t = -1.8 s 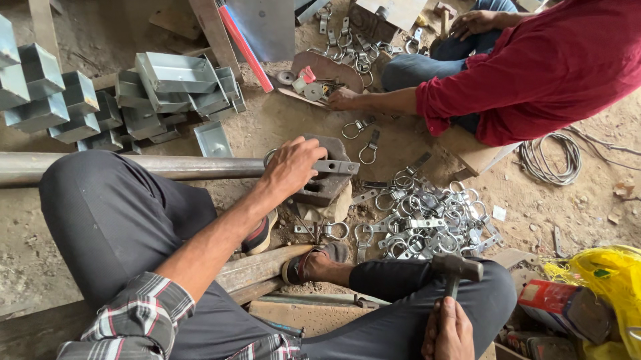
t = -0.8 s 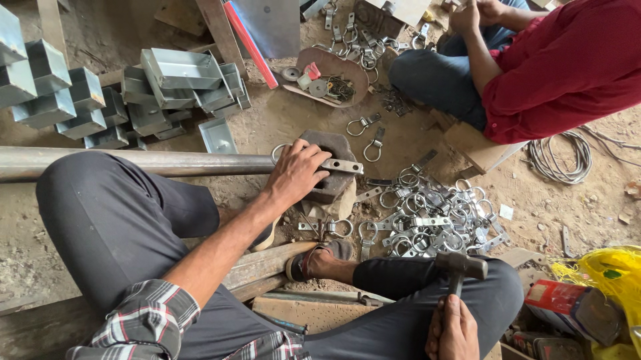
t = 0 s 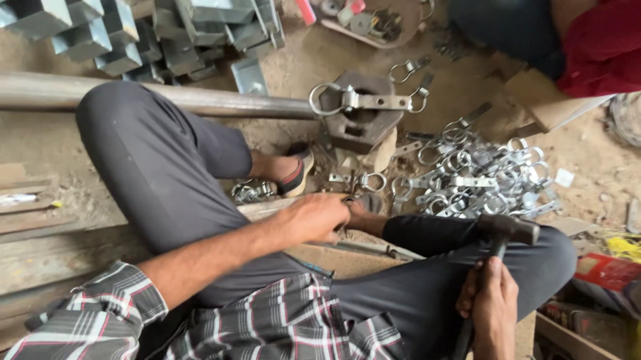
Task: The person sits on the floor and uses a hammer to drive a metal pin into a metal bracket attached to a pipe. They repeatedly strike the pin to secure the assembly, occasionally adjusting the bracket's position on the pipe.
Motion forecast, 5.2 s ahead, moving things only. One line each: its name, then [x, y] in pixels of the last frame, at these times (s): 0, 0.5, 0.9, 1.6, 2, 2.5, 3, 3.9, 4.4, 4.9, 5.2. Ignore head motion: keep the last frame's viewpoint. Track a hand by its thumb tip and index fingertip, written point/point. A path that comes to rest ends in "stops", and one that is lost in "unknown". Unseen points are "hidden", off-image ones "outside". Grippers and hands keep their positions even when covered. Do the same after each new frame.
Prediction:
metal-headed hammer: [496, 255] [494, 254] [503, 257] [513, 267] [505, 259] [499, 253] [469, 219] [419, 117] [415, 128] [455, 134] [412, 129]
steel strap bracket with ring: [361, 101] [361, 101] [361, 101] [361, 101] [365, 101] [359, 99] [359, 107] [373, 110] [369, 108] [368, 106] [369, 113]
dark steel punch pin: [311, 267] [311, 267] [370, 241] [384, 54] [360, 76] [368, 75] [299, 80] [311, 95] [307, 90] [304, 88] [310, 91]
left hand: [336, 234]/[347, 223] [315, 260]/[315, 257] [366, 239]/[375, 228] [391, 64]/[392, 54] [372, 79]/[372, 72] [381, 76]/[381, 72] [344, 93]/[304, 79] [338, 93]/[322, 104] [335, 87]/[318, 100] [331, 86]/[316, 97] [333, 88]/[318, 92]
right hand: [493, 257]/[472, 270] [492, 259]/[470, 268] [500, 268]/[477, 275] [510, 275]/[485, 280] [502, 267]/[479, 274] [498, 262]/[474, 269] [465, 222]/[454, 237] [414, 128]/[417, 141] [411, 144]/[410, 152] [439, 142]/[435, 160] [403, 131]/[406, 143]

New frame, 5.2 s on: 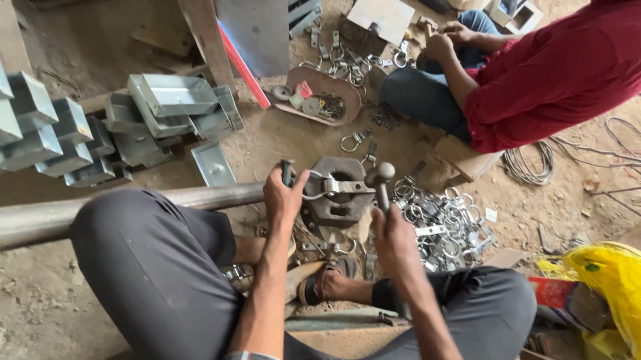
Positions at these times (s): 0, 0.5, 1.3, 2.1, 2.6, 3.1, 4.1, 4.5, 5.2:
metal-headed hammer: [384, 203] [386, 192] [465, 294] [462, 292] [466, 294] [466, 297] [467, 297] [467, 298] [519, 193]
dark steel punch pin: [287, 175] [286, 172] [276, 188] [295, 186] [291, 177] [343, 164] [354, 161] [360, 162] [377, 178]
left hand: [306, 169]/[291, 172] [307, 170]/[291, 170] [292, 176]/[289, 164] [318, 187]/[303, 191] [311, 179]/[302, 180] [363, 169]/[360, 156] [367, 168]/[366, 157] [372, 171]/[370, 164] [387, 183]/[385, 173]
right hand: [377, 206]/[379, 214] [384, 200]/[382, 211] [457, 313]/[465, 305] [461, 301]/[451, 315] [464, 302]/[453, 318] [461, 302]/[455, 326] [464, 304]/[455, 327] [461, 303]/[453, 324] [463, 207]/[450, 196]

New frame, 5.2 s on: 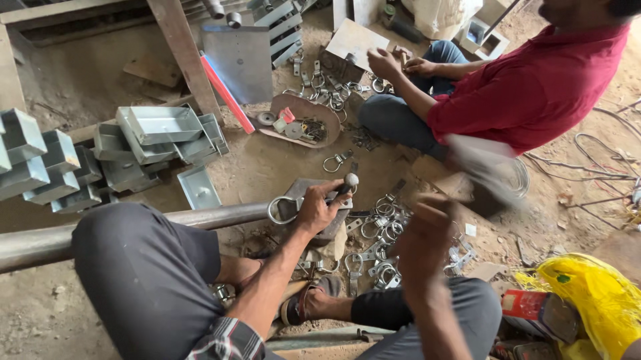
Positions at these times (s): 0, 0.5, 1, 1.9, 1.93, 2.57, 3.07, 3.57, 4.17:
metal-headed hammer: [456, 195] [432, 296] [436, 303] [436, 304] [436, 304] [434, 311] [425, 292] [418, 275] [386, 201]
dark steel punch pin: [343, 191] [322, 180] [309, 179] [311, 178] [311, 177] [321, 192] [339, 190] [344, 192] [345, 190]
left hand: [351, 195]/[350, 186] [333, 182]/[335, 178] [319, 182]/[321, 179] [321, 180]/[322, 176] [321, 180]/[322, 177] [332, 196]/[331, 188] [348, 192]/[344, 186] stops
right hand: [410, 211]/[400, 202] [426, 324]/[428, 309] [438, 316]/[424, 326] [438, 315]/[422, 326] [438, 315]/[422, 326] [447, 292]/[434, 293] unknown

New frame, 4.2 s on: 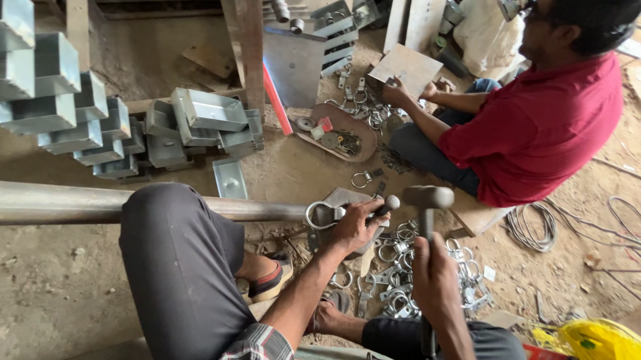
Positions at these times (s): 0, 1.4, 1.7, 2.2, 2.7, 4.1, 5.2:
metal-headed hammer: [426, 232] [465, 359] [461, 359] [458, 354] [436, 290] [448, 345] [505, 262]
dark steel punch pin: [382, 210] [354, 189] [356, 189] [366, 190] [373, 200] [358, 197] [372, 209]
left hand: [390, 215]/[386, 207] [364, 194]/[367, 189] [366, 195]/[367, 190] [374, 197]/[374, 192] [375, 210]/[369, 191] [368, 203]/[368, 202] [377, 218]/[377, 209]
right hand: [423, 242]/[414, 253] outside outside outside [434, 301]/[425, 312] [444, 356]/outside [422, 251]/[424, 253]

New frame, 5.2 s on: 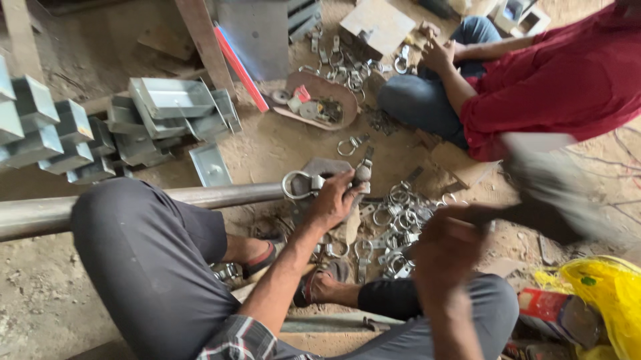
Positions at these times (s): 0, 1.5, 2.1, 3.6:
metal-headed hammer: [496, 215] [447, 313] [449, 313] [377, 209]
steel strap bracket with ring: [322, 184] [327, 175] [324, 179] [337, 181]
dark steel punch pin: [357, 180] [292, 184] [286, 164] hidden
left hand: [364, 189]/[362, 180] [302, 190]/[297, 183] [292, 174]/[290, 160] [312, 189]/[289, 182]
right hand: [407, 218]/[412, 219] [448, 329]/[434, 334] [449, 327]/[435, 339] [357, 195]/[362, 202]

